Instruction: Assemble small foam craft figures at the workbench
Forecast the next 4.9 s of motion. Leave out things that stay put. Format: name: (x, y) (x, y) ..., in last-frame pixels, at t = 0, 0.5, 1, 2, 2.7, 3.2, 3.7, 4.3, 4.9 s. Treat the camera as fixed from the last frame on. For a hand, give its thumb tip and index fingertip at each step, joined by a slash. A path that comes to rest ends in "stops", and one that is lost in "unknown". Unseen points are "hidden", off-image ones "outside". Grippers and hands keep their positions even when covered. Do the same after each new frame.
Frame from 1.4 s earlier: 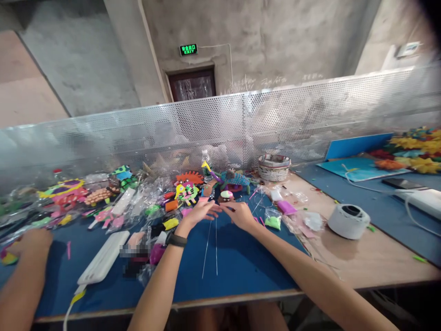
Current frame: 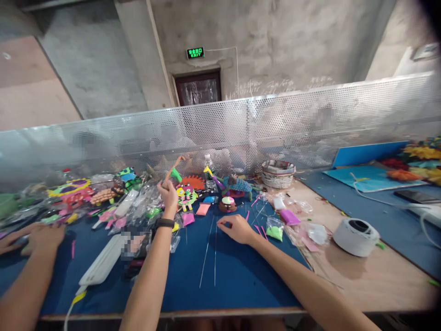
brown foam dinosaur figure with green accents: (172, 172) (179, 191) (171, 187) hidden (177, 194) (165, 195) (193, 193) (243, 188) (243, 199)
left hand: (171, 182)/(163, 181) (179, 196)/(175, 195) (164, 197)/(166, 196) (218, 210)/(222, 216) (185, 186)/(188, 192) (171, 199)/(171, 201) unknown
right hand: (220, 225)/(217, 225) (220, 227)/(217, 228) (220, 228)/(217, 229) (222, 216)/(218, 214) (222, 219)/(218, 216) (219, 223)/(214, 222) (223, 216)/(222, 233) (251, 184)/(233, 199) (240, 198)/(233, 206)

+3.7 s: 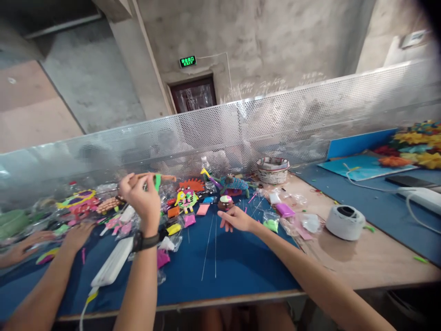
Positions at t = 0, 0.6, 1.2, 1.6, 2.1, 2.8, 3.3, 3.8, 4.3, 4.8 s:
brown foam dinosaur figure with green accents: (191, 194) (236, 186) (237, 196) stops
right hand: (219, 213)/(220, 229) (243, 182)/(227, 196) (235, 195)/(229, 204) (235, 196)/(232, 205) (234, 196)/(231, 205) (235, 196)/(234, 201) (236, 196)/(233, 203) stops

